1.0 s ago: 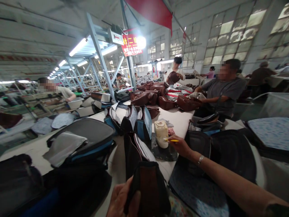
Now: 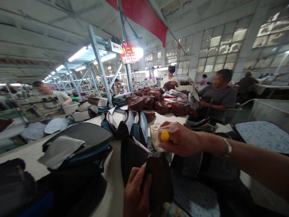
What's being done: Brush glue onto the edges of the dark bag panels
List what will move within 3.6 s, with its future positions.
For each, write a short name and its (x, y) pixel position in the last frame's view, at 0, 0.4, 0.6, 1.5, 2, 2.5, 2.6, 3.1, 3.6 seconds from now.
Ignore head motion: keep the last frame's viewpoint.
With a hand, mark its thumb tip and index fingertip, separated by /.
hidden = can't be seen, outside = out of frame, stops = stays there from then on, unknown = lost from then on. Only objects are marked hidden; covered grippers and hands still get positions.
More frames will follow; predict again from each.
yellow-handled glue brush: (163, 140) (154, 139) (160, 144) (156, 146) (151, 149) (148, 189) (144, 193) (152, 155) (138, 170)
brown and black bag panel with grey lining: (147, 171) (149, 170) (148, 170) (148, 175) (149, 177) (130, 182) (127, 186) (128, 185) (131, 191)
left hand: (150, 176)/(149, 164) (151, 176)/(150, 164) (150, 176)/(149, 165) (154, 187)/(159, 173) (151, 188)/(157, 175) (113, 211)/(111, 197) (116, 214)/(108, 194) (118, 192)/(119, 179) (122, 190)/(124, 178)
right hand: (158, 147)/(167, 148) (145, 148)/(152, 148) (155, 149)/(163, 150) (152, 156)/(159, 156) (151, 154)/(157, 153) (151, 171)/(151, 180) (147, 173)/(146, 183) (150, 148)/(150, 152) (131, 170)/(131, 171)

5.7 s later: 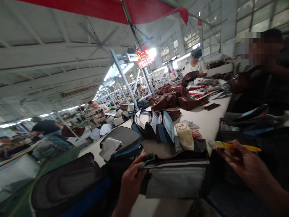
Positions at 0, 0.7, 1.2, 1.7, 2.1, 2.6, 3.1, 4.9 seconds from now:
yellow-handled glue brush: (230, 146) (193, 157) (194, 137) (193, 141) (198, 141) (184, 136) (181, 141) (167, 147)
brown and black bag panel with grey lining: (176, 175) (165, 162) (163, 164) (160, 166) (161, 166) (165, 166) (168, 167) (170, 170)
left hand: (145, 169)/(148, 166) (178, 187)/(164, 172) unknown
right hand: (230, 143)/(235, 149) (202, 153)/(201, 159) (190, 138)/(191, 138) (189, 143)/(189, 142) (192, 143)/(192, 143) (181, 137)/(182, 138) (178, 149)/(187, 150) (169, 149)/(174, 149)

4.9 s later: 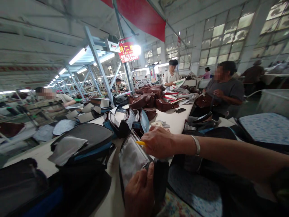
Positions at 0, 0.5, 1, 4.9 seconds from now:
yellow-handled glue brush: (143, 144) (151, 181) (133, 176) (201, 163)
brown and black bag panel with grey lining: (142, 168) (126, 175) (124, 183) (132, 117)
light blue and black bag panel with grey lining: (82, 146) (82, 146) (82, 146) (140, 174)
left hand: (145, 177)/(151, 165) (112, 193)/(111, 183) (110, 193)/(112, 176) (146, 204)/(141, 208)
right hand: (145, 146)/(149, 146) (150, 165)/(151, 171) (137, 157)/(139, 161) (201, 161)/(198, 157)

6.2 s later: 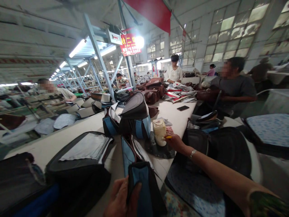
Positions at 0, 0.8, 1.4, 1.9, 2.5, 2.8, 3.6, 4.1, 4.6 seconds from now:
yellow-handled glue brush: (168, 137) (175, 126) (162, 142) (158, 138) (151, 137) (146, 143) (145, 186) (137, 157) (134, 164)
light blue and black bag panel with grey lining: hidden (146, 179) (151, 177) (153, 177) (150, 176) (150, 176) (133, 179) (136, 192) (137, 198)
right hand: (165, 139)/(165, 139) (174, 125)/(172, 128) (164, 149)/(174, 151) (147, 149)/(158, 150) (151, 150)/(159, 150) (148, 153)/(154, 152) (148, 163)/(149, 172) (134, 152)/(137, 158) (128, 163)/(133, 168)

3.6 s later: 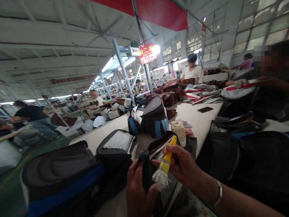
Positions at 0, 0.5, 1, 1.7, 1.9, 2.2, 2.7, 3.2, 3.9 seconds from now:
yellow-handled glue brush: (166, 162) (160, 141) (158, 144) (204, 143) (193, 152) (185, 162) (168, 156) (173, 152) (172, 136)
light blue and black bag panel with grey lining: (156, 162) (159, 169) (160, 173) (164, 167) (164, 162) (164, 166) (166, 176) (167, 174) (168, 172)
left hand: (149, 176)/(143, 161) (153, 167)/(153, 159) (152, 170)/(152, 162) (149, 138)/(147, 134) (147, 157)/(147, 149) (172, 191)/(164, 179) (168, 179)/(168, 184) (167, 176)/(167, 183) (165, 174)/(168, 165)
right hand: (167, 147)/(169, 154) (158, 137)/(160, 142) (154, 142)/(158, 147) (206, 137)/(209, 142) (197, 144)/(197, 148) (189, 153)/(189, 159) (165, 158)/(170, 162) (166, 157)/(173, 159) (164, 142)/(173, 147)

